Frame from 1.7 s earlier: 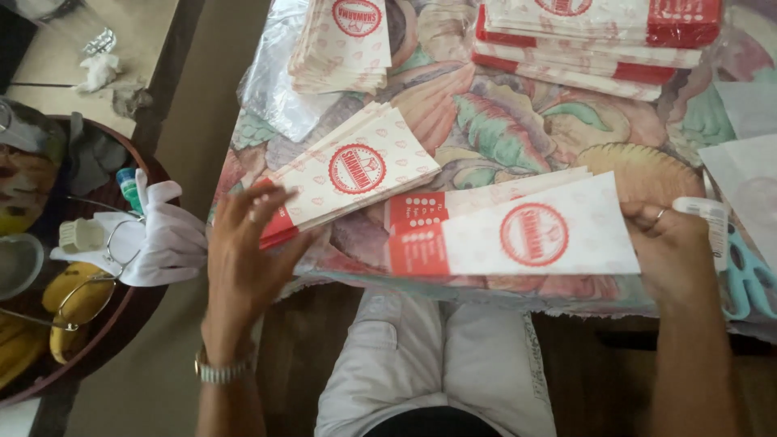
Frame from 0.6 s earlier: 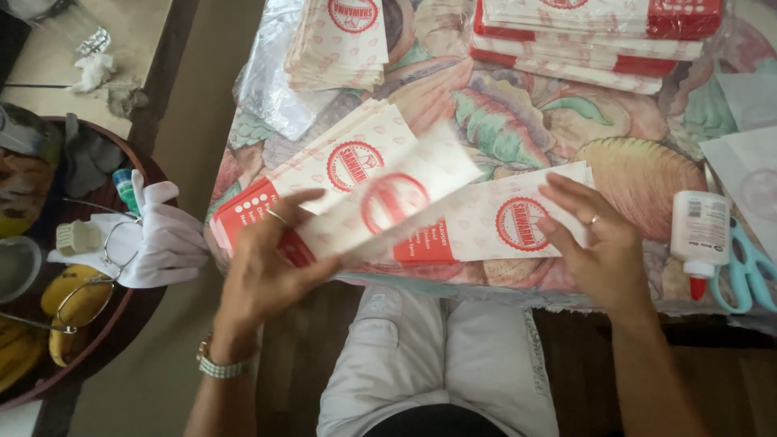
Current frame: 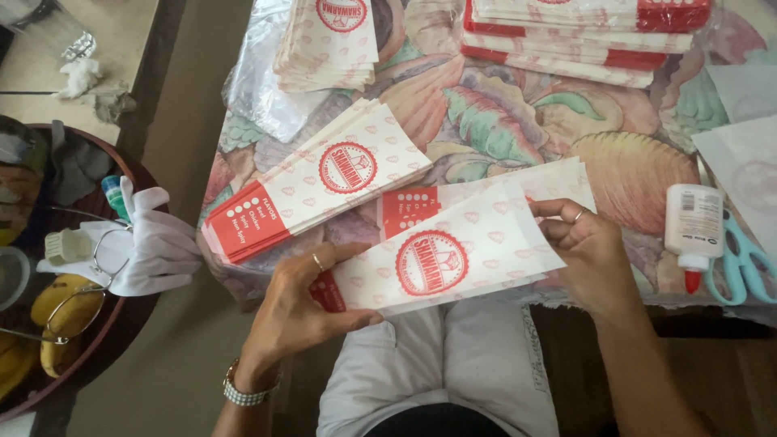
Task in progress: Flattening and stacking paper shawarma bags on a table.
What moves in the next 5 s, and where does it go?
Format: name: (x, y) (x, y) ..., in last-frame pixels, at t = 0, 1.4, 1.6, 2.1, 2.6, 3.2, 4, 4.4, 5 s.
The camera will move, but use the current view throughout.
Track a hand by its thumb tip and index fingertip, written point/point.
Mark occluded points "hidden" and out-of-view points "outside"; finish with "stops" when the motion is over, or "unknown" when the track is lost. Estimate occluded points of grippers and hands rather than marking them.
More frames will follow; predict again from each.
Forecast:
red and white shawarma bag: (427, 263) (402, 295) (302, 296) (395, 300) (402, 302) (346, 307) (505, 229) (493, 236) (487, 211)
red and white shawarma bag: hidden (527, 240) (518, 220) (493, 205) (493, 205) hidden hidden hidden hidden
red and white shawarma bag: hidden hidden hidden hidden (522, 256) (495, 215) hidden hidden hidden
left hand: (381, 320)/(366, 246) (363, 349)/(348, 281) (268, 364)/(243, 304) (352, 360)/(339, 295) (358, 358)/(344, 290) (289, 385)/(274, 316) (295, 231)/(260, 179) (314, 230)/(275, 172) (310, 232)/(268, 176)
right hand: (523, 249)/(525, 214) (546, 247)/(545, 220) (597, 213)/(597, 196) (500, 269)/(500, 233) (533, 251)/(530, 227) (587, 210)/(585, 198) (612, 196)/(605, 188) (538, 241)/(536, 211) (524, 240)/(525, 212)

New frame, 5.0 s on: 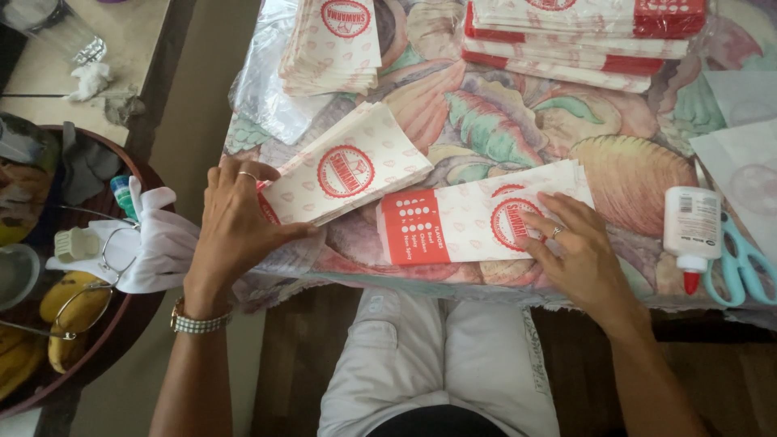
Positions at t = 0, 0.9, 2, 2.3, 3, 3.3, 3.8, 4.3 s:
red and white shawarma bag: (334, 177) (421, 266) (420, 289) (415, 292) (401, 299) (325, 301) (360, 299) (401, 304)
red and white shawarma bag: hidden hidden hidden hidden (518, 253) (501, 233) (485, 214) (485, 214)
left hand: (313, 234)/(272, 178) (362, 317)/(351, 253) (369, 342)/(359, 280) (366, 351)/(356, 283) (353, 356)/(342, 291) (283, 366)/(269, 303) (307, 366)/(292, 304) (361, 356)/(350, 296)
right hand: (524, 243)/(525, 215) (528, 239)/(525, 216) (510, 268)/(512, 240) (510, 266)/(508, 249) (518, 251)/(519, 234) (588, 221)/(589, 198) (564, 212)/(559, 203) (520, 258)/(517, 231)

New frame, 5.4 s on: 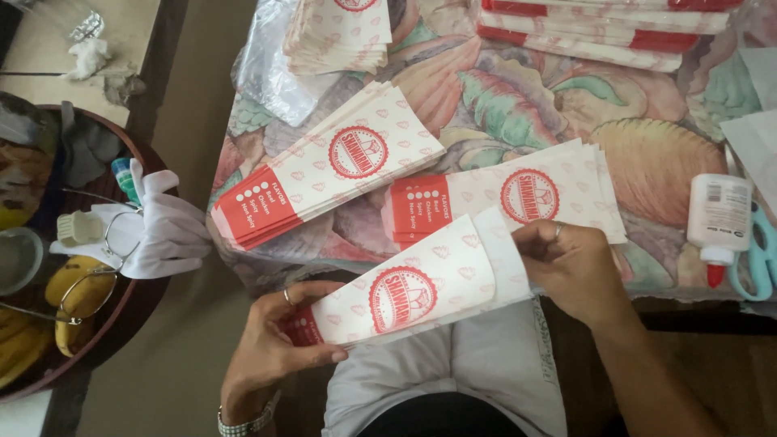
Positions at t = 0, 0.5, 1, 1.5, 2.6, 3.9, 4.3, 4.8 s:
red and white shawarma bag: (395, 300) (275, 278) (422, 287) (369, 293) (364, 294) (507, 207) (513, 210) (513, 210)
red and white shawarma bag: (504, 255) (520, 200) (496, 193) (496, 193) hidden hidden hidden hidden
red and white shawarma bag: hidden hidden hidden (522, 240) (479, 187) hidden hidden hidden
red and white shawarma bag: (333, 165) (333, 165) (333, 165) (333, 165) (333, 165) (333, 165) (342, 160) (404, 214)
left hand: (347, 354)/(339, 291) (238, 362)/(220, 305) (374, 346)/(363, 283) (327, 353)/(315, 291) (320, 354)/(306, 292) (326, 205)/(291, 151) (329, 212)/(287, 157) (357, 257)/(337, 207)
right hand: (503, 259)/(504, 249) (624, 184)/(628, 174) (510, 261)/(514, 246) (592, 232)/(596, 187) (593, 206)/(594, 187) (618, 188)/(619, 165) (525, 239)/(530, 210) (551, 199)/(546, 170)

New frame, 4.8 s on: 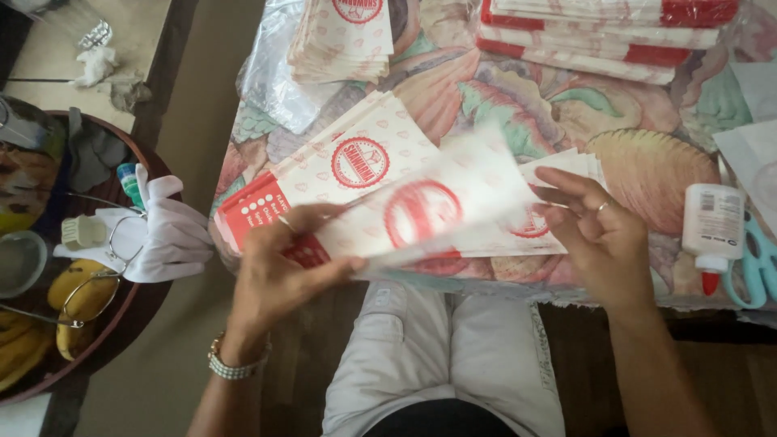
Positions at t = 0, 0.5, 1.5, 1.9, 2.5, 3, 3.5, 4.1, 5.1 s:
red and white shawarma bag: (407, 221) (435, 262) (394, 286) (423, 286) (286, 285) (408, 292) (344, 293) (408, 296) (269, 291)
red and white shawarma bag: hidden hidden hidden (528, 247) (496, 206) (496, 206) hidden hidden hidden
red and white shawarma bag: hidden hidden hidden hidden hidden hidden (526, 222) (500, 207) hidden
left hand: (359, 264)/(340, 214) (382, 306)/(365, 251) (346, 332)/(331, 284) (375, 336)/(357, 281) (245, 356)/(222, 311) (366, 346)/(349, 290) (302, 351)/(283, 303) (357, 351)/(344, 297) (219, 374)/(197, 318)
right hand: (549, 208)/(544, 180) (540, 233)/(539, 210) (516, 254)/(519, 229) (527, 252)/(521, 220) (630, 192)/(632, 184) (506, 257)/(504, 236) (613, 205)/(612, 191) (505, 269)/(506, 233) (627, 182)/(626, 173)

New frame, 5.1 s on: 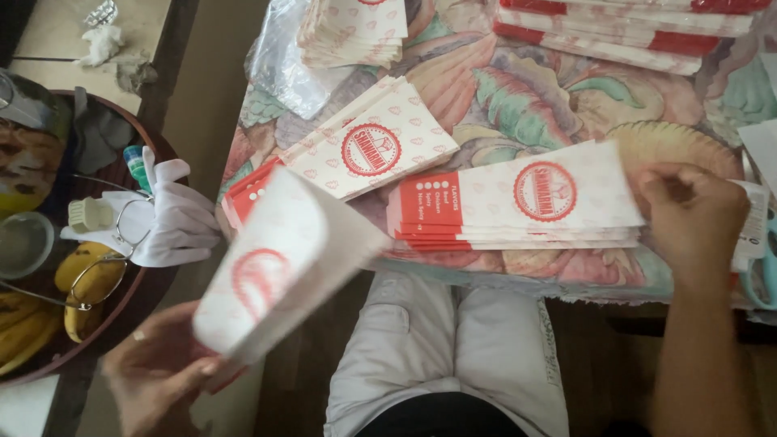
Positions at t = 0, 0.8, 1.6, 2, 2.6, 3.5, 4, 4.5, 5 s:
red and white shawarma bag: (277, 279) (535, 204) (552, 213) (552, 213) hidden hidden hidden hidden hidden
red and white shawarma bag: (352, 158) (352, 158) (365, 157) (437, 232) (376, 260) (431, 287) (428, 286) (331, 280) (410, 294)
red and white shawarma bag: hidden hidden hidden hidden (545, 211) (521, 201) (521, 201) hidden hidden
red and white shawarma bag: hidden hidden hidden hidden hidden hidden hidden (531, 216) (513, 196)
left hand: (227, 360)/(205, 304) (323, 213)/(287, 161) (330, 210)/(289, 171) (380, 288)/(370, 224) (331, 321)/(316, 256) (378, 346)/(366, 280) (377, 346)/(366, 282) (284, 353)/(266, 293) (349, 355)/(343, 294)
right hand: (648, 176)/(647, 167) (634, 184)/(641, 176) (608, 192)/(608, 182) (533, 226)/(550, 194) (624, 205)/(630, 190) (528, 260)/(531, 243) (523, 253)/(527, 236) (615, 204)/(623, 188) (539, 253)/(541, 224)

